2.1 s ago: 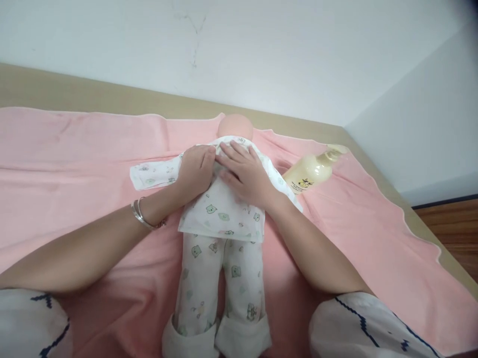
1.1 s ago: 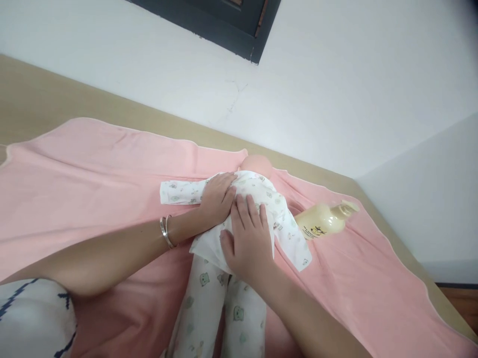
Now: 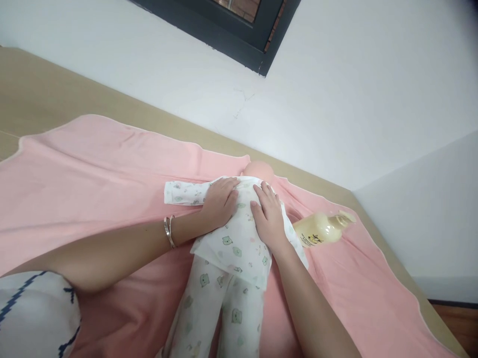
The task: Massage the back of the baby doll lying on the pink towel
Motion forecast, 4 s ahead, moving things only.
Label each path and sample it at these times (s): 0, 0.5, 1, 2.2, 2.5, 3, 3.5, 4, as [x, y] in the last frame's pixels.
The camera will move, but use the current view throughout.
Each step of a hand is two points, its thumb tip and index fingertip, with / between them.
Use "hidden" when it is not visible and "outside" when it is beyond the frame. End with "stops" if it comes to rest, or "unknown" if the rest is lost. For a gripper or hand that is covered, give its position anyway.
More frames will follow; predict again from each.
right hand: [253, 201]/[252, 188] [253, 201]/[252, 187] [252, 203]/[252, 189] [242, 214]/[242, 195] [246, 215]/[252, 196] [247, 207]/[248, 190] [245, 211]/[247, 192] [253, 197]/[260, 183]

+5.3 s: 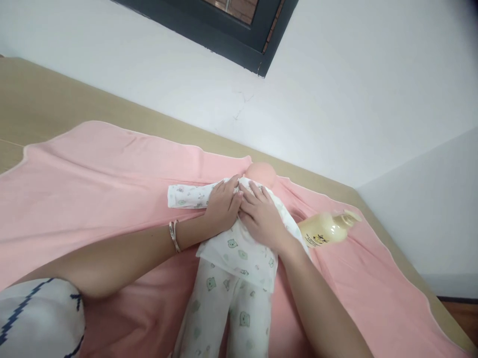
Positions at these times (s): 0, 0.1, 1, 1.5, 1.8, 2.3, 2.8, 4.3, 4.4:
left hand: [239, 191]/[241, 178] [239, 191]/[241, 178] [239, 189]/[241, 180] [240, 191]/[240, 181] [240, 191]/[242, 183] [245, 192]/[243, 186] [255, 202]/[252, 194] [251, 194]/[247, 200] [252, 191]/[248, 196]
right hand: [242, 210]/[235, 196] [247, 203]/[239, 192] [231, 221]/[234, 196] [253, 197]/[252, 182] [250, 214]/[260, 195] [262, 201]/[267, 187] [266, 193]/[266, 196] [258, 206]/[262, 204] [260, 200]/[262, 203]

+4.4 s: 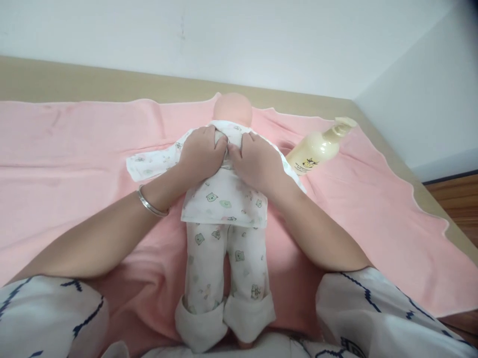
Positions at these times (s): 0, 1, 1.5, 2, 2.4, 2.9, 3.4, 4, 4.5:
left hand: [221, 137]/[221, 144] [220, 148]/[222, 153] [223, 146]/[224, 147] [222, 144]/[224, 145] [221, 143]/[222, 148] [227, 146]/[226, 144] [222, 142]/[225, 140] [221, 140]/[220, 128] [227, 140]/[228, 125]
right hand: [232, 144]/[238, 148] [232, 144]/[236, 149] [231, 134]/[237, 135] [233, 141]/[235, 145] [232, 137]/[238, 141] [230, 133]/[237, 131] [235, 145]/[231, 145] [235, 139]/[236, 144] [236, 139]/[241, 143]

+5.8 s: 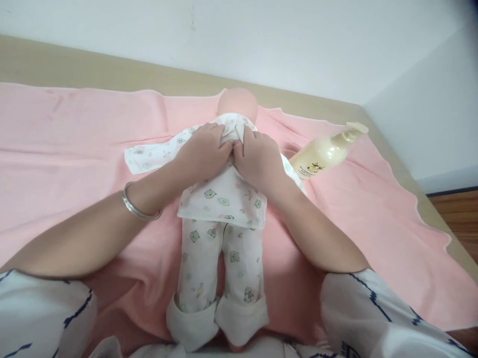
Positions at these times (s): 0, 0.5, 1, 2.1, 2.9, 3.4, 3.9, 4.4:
left hand: [227, 142]/[226, 149] [235, 145]/[234, 143] [233, 143]/[225, 145] [229, 131]/[226, 137] unknown
right hand: [240, 140]/[241, 142] [239, 132]/[244, 138] [241, 130]/[241, 147] [233, 135]/[237, 134] [229, 144]/[239, 137] [232, 133]/[244, 136] [232, 132]/[244, 136] [231, 145]/[238, 134]

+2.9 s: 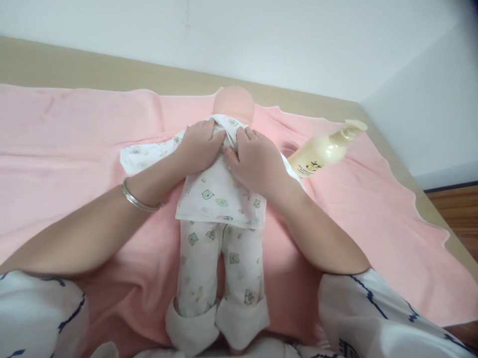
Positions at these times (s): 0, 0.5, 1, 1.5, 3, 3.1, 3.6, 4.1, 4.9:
right hand: [226, 144]/[237, 137] [230, 133]/[242, 135] [230, 132]/[242, 135] [229, 145]/[236, 133] [233, 133]/[239, 136] stops

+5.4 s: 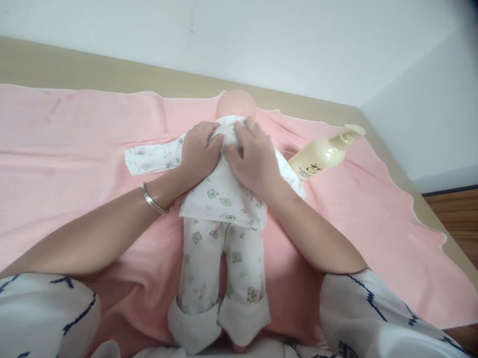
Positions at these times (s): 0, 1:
left hand: [218, 135]/[225, 134] [310, 78]/[319, 106]
right hand: [235, 143]/[235, 120] [376, 70]/[387, 38]

